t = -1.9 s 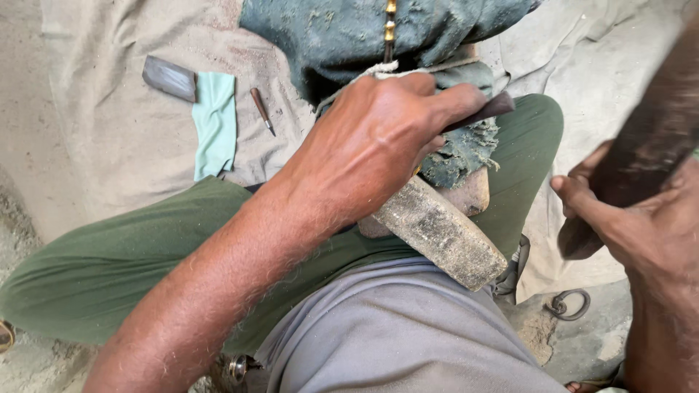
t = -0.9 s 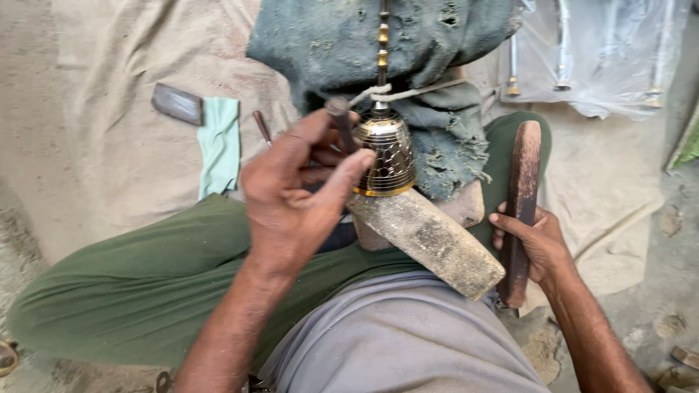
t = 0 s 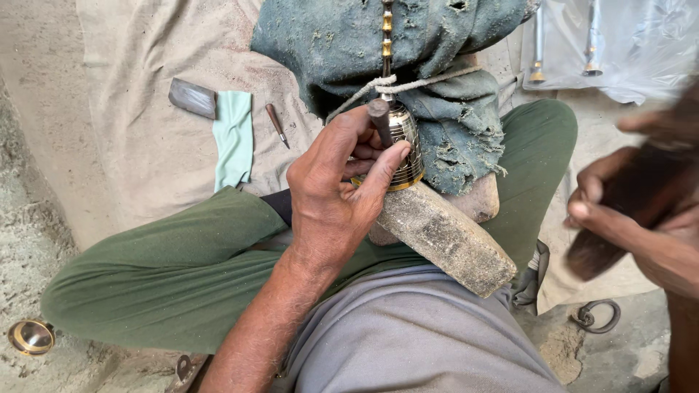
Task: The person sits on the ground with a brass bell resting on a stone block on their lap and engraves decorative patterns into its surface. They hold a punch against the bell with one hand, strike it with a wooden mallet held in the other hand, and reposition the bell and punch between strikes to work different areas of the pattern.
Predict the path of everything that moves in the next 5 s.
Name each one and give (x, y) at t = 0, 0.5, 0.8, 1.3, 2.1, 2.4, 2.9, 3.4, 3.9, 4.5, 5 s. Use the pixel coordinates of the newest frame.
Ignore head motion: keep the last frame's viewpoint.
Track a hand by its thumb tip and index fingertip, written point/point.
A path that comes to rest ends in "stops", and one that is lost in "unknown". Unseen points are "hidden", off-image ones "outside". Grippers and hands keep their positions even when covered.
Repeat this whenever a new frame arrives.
wooden mallet stick: (644, 186) (523, 101) (545, 80) (625, 186) (553, 175) (595, 157) (667, 225) (621, 197) (611, 193) (557, 182) (535, 193)
dark metal punch: (382, 124) (385, 140) (407, 118) (472, 148) (333, 129) (382, 130) (412, 149) (415, 170) (201, 65) (252, 151) (243, 156)
brown-handled punch: (277, 124) (277, 124) (277, 124) (277, 124) (277, 124) (277, 124) (277, 124) (277, 124) (277, 124) (277, 124) (264, 136)
left hand: (401, 149)/(379, 111) (402, 144)/(373, 110) (416, 146)/(400, 100) (443, 162)/(478, 137) (351, 151)/(335, 105) (382, 165)/(381, 110) (398, 172)/(425, 128) (389, 169)/(427, 157) (245, 99)/(221, 83) (241, 148)/(250, 146) (273, 102)/(262, 106)
right hand: (588, 209)/(630, 141) (594, 140)/(614, 96) (590, 138)/(609, 106) (546, 203)/(587, 171) (513, 208)/(528, 177) (535, 197)/(555, 170) (562, 231)/(584, 244) (593, 232)/(626, 235) (550, 223)/(565, 212) (520, 214)/(522, 204) (515, 205)/(519, 183)

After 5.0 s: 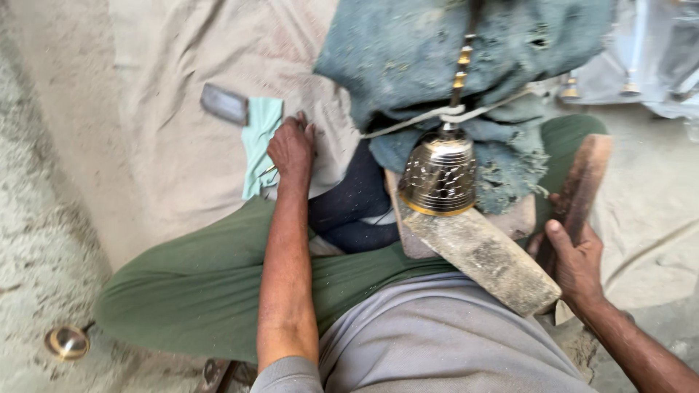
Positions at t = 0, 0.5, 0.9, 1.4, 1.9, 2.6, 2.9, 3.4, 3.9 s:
wooden mallet stick: (570, 213) (569, 218) (573, 231) (602, 211) (679, 187) outside (650, 101) (617, 121) (614, 89)
brown-handled punch: (301, 147) (292, 167) (384, 195) (434, 167) (433, 167) (441, 160) (450, 173) (442, 170) (451, 173)
left hand: (312, 113)/(300, 117) (294, 168)/(287, 154) (407, 219)/(389, 183) (449, 201)/(442, 155) (449, 197)/(443, 154) (456, 195)/(440, 147) (460, 196)/(444, 164) (450, 199)/(433, 162) (457, 195)/(436, 157)
right hand: (550, 224)/(552, 201) (550, 222)/(549, 198) (553, 233)/(553, 210) (568, 226)/(574, 206) (579, 258)/(596, 243) (648, 237)/(670, 207) (695, 195)/outside outside (682, 135)/(678, 100)

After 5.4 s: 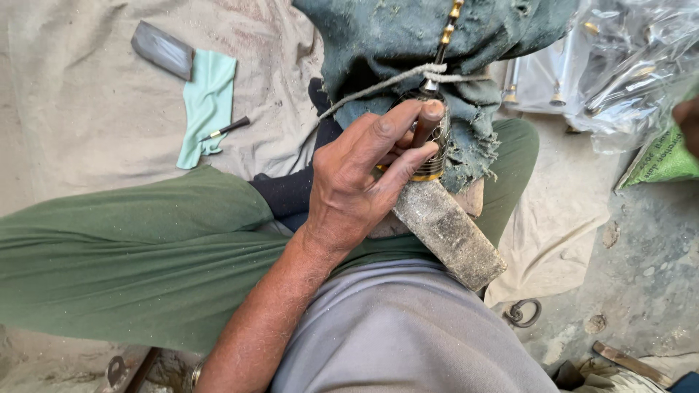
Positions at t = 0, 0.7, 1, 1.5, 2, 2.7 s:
wooden mallet stick: hidden (654, 58) (691, 74) (652, 78) (649, 77) (520, 95)
brown-handled punch: (425, 127) (431, 130) (433, 133) (447, 102) (456, 102) (454, 116)
left hand: (432, 152)/(423, 105) (431, 157)/(432, 107) (430, 156)/(431, 106) (453, 137)/(452, 79) (453, 134)/(452, 76) (451, 136)/(457, 83)
right hand: (573, 80)/(576, 57) (620, 108)/(629, 90) (623, 112)/(632, 96) (622, 127)/(634, 116) (607, 113)/(617, 107) (605, 111)/(607, 94)

